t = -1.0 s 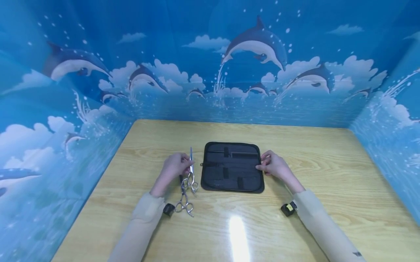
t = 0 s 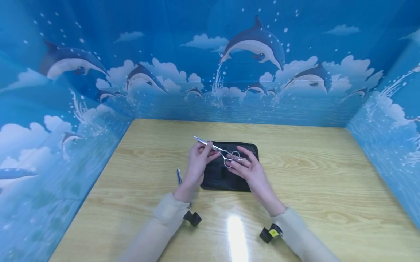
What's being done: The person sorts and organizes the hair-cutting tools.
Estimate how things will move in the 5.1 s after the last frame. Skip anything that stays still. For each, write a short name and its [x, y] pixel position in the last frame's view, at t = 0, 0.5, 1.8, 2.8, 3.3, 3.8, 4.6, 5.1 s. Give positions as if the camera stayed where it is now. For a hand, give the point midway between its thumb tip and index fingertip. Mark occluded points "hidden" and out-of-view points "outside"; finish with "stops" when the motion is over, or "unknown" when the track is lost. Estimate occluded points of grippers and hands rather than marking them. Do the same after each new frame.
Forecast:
silver hair-cutting scissors: [222, 151] [226, 152] [265, 169] [267, 184] [261, 182] [254, 182] [250, 182] [248, 182]
left hand: [212, 144] [216, 146] [211, 156] [205, 175] stops
right hand: [235, 154] [236, 155] [278, 170] [276, 183] [269, 181] [273, 182] [267, 183] [264, 184]

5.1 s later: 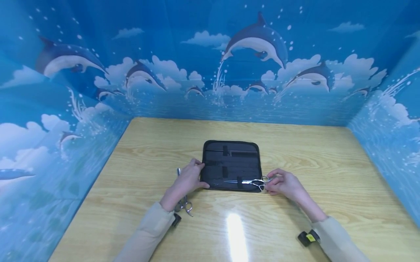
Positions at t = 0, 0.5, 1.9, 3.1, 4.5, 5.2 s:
silver hair-cutting scissors: [249, 182] [248, 181] [243, 181] [237, 181] stops
right hand: [265, 184] [264, 183] [260, 180] [252, 180] [257, 180] [253, 181]

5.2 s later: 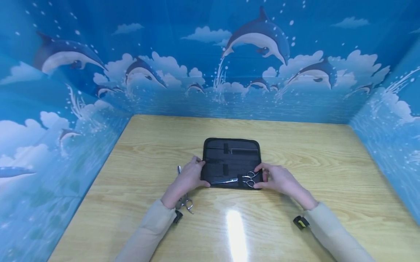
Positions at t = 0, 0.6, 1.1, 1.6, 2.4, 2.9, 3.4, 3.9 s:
silver thinning shears: [184, 199] [184, 199] [184, 199] [184, 199] [184, 199] [186, 192] stops
left hand: [207, 173] [207, 174] [207, 174] [207, 174] [182, 186] [185, 199] stops

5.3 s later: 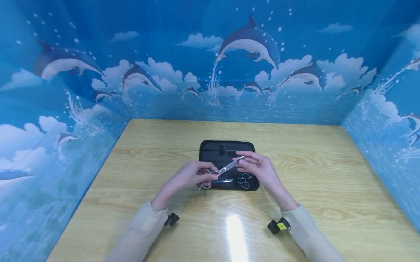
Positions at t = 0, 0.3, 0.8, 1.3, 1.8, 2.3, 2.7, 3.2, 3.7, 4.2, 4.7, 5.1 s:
silver thinning shears: [222, 171] [223, 166] [224, 160] [222, 163] [212, 160] [197, 166] [197, 168] [198, 168] [203, 169] [205, 170] [209, 170] [211, 170]
left hand: [217, 177] [216, 168] [207, 155] [206, 159] [194, 156] [182, 162] [181, 162] [182, 165] [187, 170] [187, 172] [191, 172] [193, 172]
right hand: [238, 156] [243, 157] [243, 158] [240, 163] [253, 157] [252, 167] [251, 169] stops

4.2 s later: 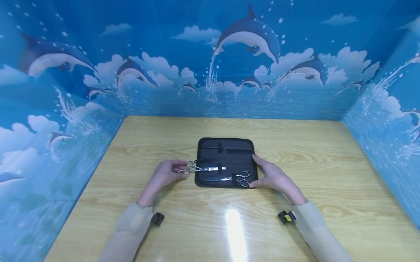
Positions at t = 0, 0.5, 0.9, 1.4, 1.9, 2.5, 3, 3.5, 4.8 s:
silver thinning shears: [203, 169] [207, 169] [209, 169] [213, 170] [216, 169] [217, 169] [220, 168] [224, 168] [226, 168]
left hand: [185, 171] [188, 170] [190, 171] [193, 171] [197, 169] [201, 169] [205, 171] [209, 171] [212, 171]

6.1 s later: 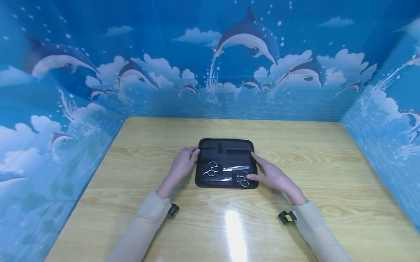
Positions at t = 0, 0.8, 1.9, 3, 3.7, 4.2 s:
black zippered tool case: [227, 164] [227, 164] [225, 152] [226, 151] [226, 153] [226, 155]
left hand: [197, 149] [196, 147] [197, 138] [197, 136] [198, 137] [200, 142]
right hand: [250, 164] [253, 151] [252, 141] [253, 138] [254, 139] [256, 142]

